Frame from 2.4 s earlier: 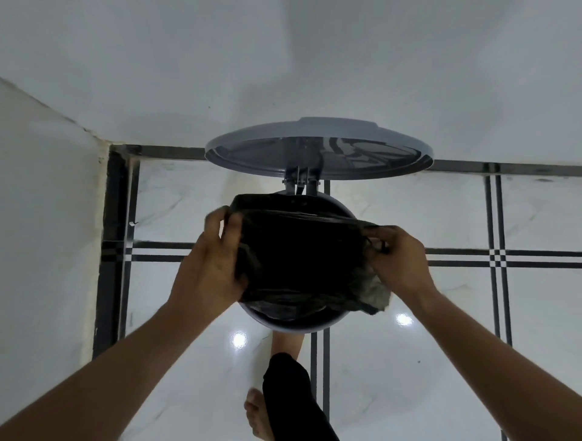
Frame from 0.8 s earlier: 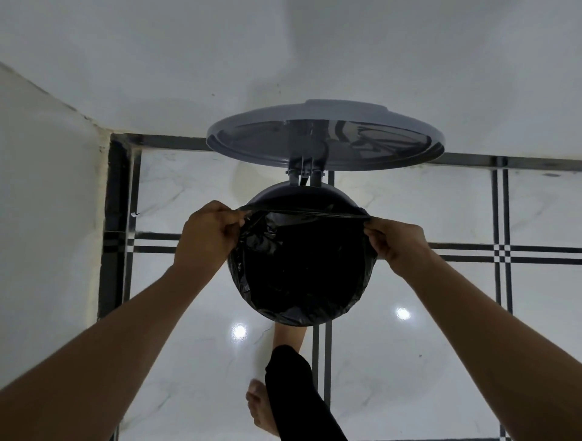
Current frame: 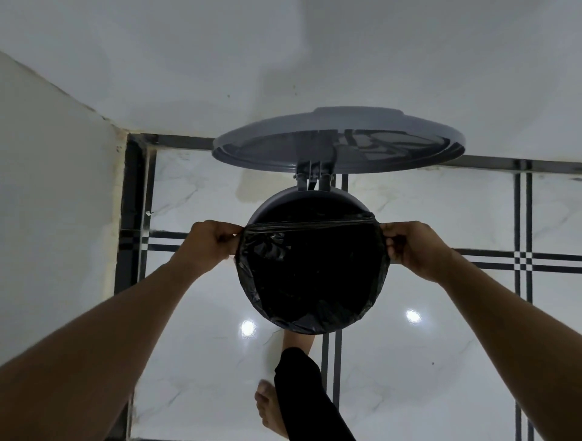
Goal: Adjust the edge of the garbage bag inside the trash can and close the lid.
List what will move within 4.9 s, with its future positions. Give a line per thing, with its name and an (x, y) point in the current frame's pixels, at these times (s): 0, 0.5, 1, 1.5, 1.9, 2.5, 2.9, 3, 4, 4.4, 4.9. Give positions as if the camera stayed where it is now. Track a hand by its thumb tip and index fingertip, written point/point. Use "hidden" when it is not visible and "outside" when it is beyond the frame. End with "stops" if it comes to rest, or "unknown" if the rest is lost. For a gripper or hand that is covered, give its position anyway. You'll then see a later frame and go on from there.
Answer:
black garbage bag: (314, 271) (315, 267) (317, 264) (316, 262) (316, 260) (315, 257) (315, 267) (315, 266) (315, 256) stops
left hand: (240, 239)/(250, 239) (267, 218)/(264, 200) (265, 201)/(272, 199) (287, 204)/(288, 193) (273, 185)/(282, 187) (275, 193)/(288, 192) (266, 203)/(268, 207) (263, 210)/(267, 215) (251, 281)/(252, 269) (245, 281)/(260, 279) (229, 285)/(256, 285)
right hand: (385, 234)/(378, 233) (374, 216)/(383, 215) (378, 205)/(365, 205) (380, 196)/(364, 206) (376, 201)/(371, 210) (363, 209)/(356, 206) (360, 200)/(354, 205) (365, 199)/(357, 205) (372, 268)/(383, 255) (381, 290)/(372, 283) (383, 295)/(372, 293)

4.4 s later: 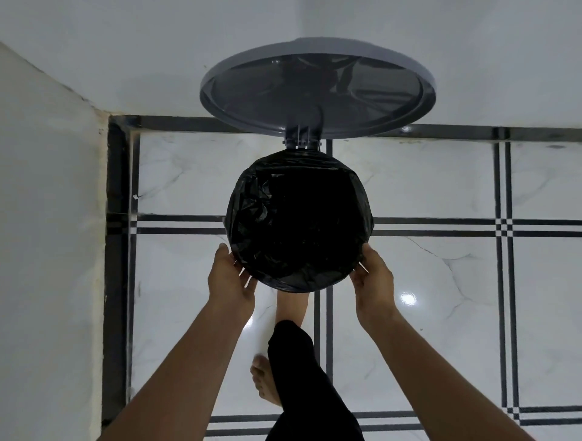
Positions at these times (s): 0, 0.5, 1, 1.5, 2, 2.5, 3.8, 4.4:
black garbage bag: (298, 221) (298, 221) (305, 220) (311, 221) stops
left hand: (230, 245)/(246, 245) (214, 250)/(242, 251) (229, 229)/(243, 227) (220, 216)/(235, 216) (219, 218)/(233, 224) (218, 214)/(231, 222) (217, 217)/(229, 228) (214, 217)/(232, 226)
right hand: (362, 249)/(354, 244) (363, 252)/(354, 251) (272, 241)/(278, 235) (279, 226)/(282, 227) (285, 238)/(291, 234) (280, 225)/(291, 217) (269, 239)/(271, 240) (301, 255)/(310, 244)

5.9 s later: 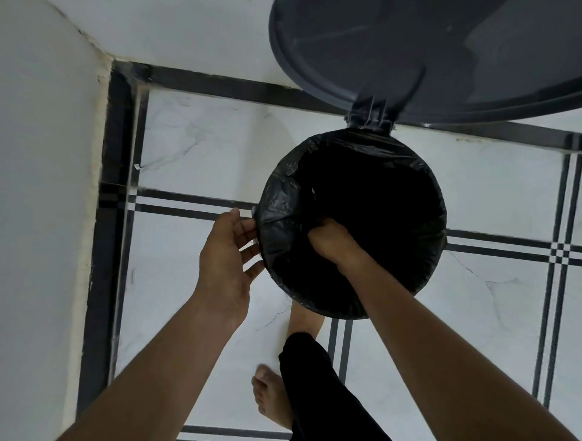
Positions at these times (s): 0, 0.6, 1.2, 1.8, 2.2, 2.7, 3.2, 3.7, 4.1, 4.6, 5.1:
black garbage bag: (351, 222) (352, 224) (344, 224) (349, 224) (346, 222) (350, 224) (361, 228) (348, 223) (347, 224) (353, 223) (353, 220)
left hand: (242, 210)/(261, 222) (254, 193)/(260, 205) (294, 139)/(310, 146) (276, 205)/(250, 182) (257, 234)/(228, 239) (245, 264)/(278, 260) (273, 269)/(276, 251) (312, 296)/(294, 279) (306, 245)/(277, 235) (281, 198)/(282, 185) (242, 222)/(271, 228)
right hand: (318, 236)/(316, 232) (352, 213)/(337, 203) (413, 148)/(395, 143) (421, 217)/(457, 201) (424, 245)/(448, 246) (420, 270)/(424, 255) (392, 303)/(395, 273) (373, 314)/(369, 286) (387, 257)/(388, 244) (338, 249)/(328, 235) (308, 254)/(317, 246)

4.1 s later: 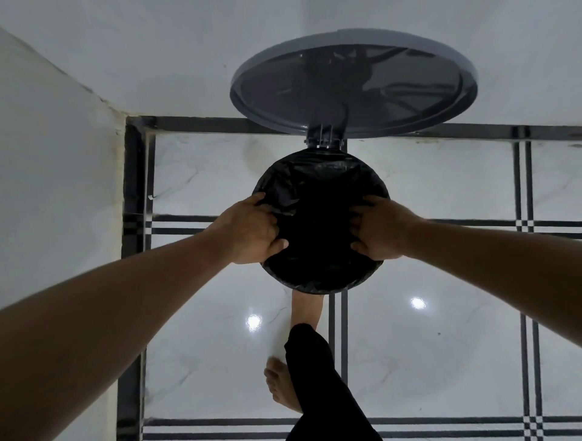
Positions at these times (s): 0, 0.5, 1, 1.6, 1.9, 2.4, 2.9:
gray round trash can lid: (354, 85) (354, 85) (354, 85) (354, 85) (354, 85) (357, 142) (320, 222)
left hand: (285, 239)/(265, 236) (259, 204)/(260, 196) (234, 226)/(257, 228) (237, 223)/(253, 228) (253, 147)/(232, 106) (334, 170)/(342, 119) (304, 333)/(299, 293)
right hand: (352, 242)/(357, 233) (310, 239)/(304, 231) (296, 251)/(305, 245) (299, 227)/(305, 228) (335, 138)/(328, 137) (399, 173)/(396, 125) (369, 315)/(360, 287)

